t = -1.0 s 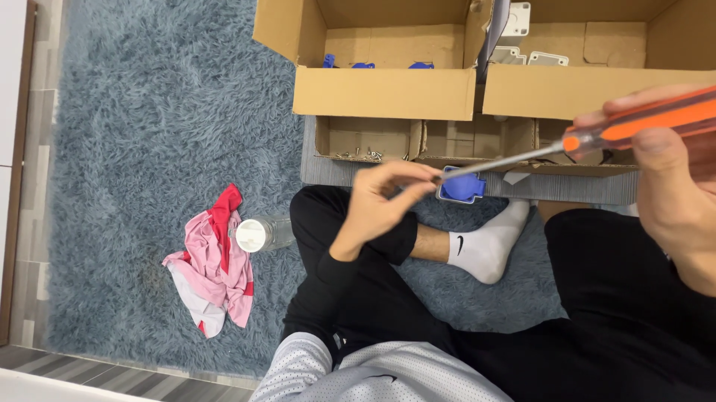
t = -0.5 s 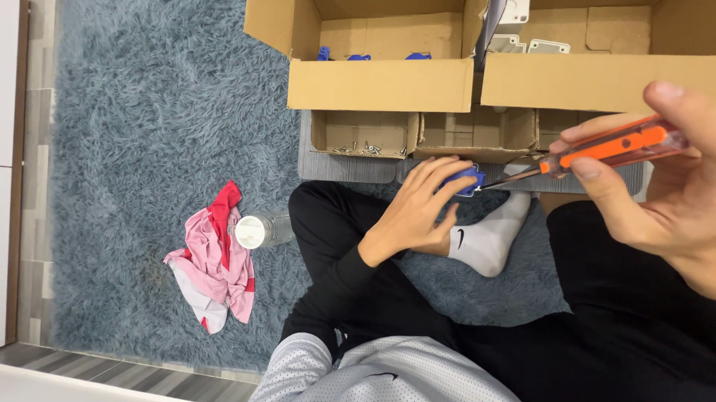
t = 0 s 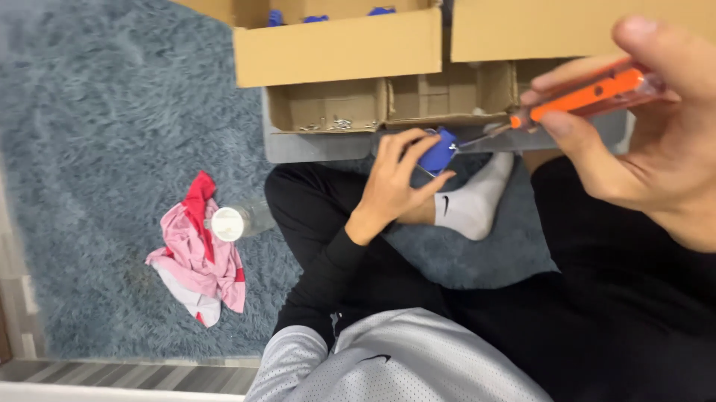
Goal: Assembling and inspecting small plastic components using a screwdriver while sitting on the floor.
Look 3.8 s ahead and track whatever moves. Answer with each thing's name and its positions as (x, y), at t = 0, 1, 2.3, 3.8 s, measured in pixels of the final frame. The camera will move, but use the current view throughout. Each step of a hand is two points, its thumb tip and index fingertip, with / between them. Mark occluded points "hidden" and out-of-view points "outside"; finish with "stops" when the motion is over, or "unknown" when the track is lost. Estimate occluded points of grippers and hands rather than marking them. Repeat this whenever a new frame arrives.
orange-handled screwdriver: (559, 108) (504, 120) (506, 106) (499, 122)
left hand: (452, 173)/(435, 136) (453, 179)/(429, 142) (452, 175)/(429, 141) (437, 186)/(431, 147)
right hand: (545, 115)/(624, 25) (520, 128)/(535, 44) (473, 106)/(522, 32) (485, 134)/(487, 67)

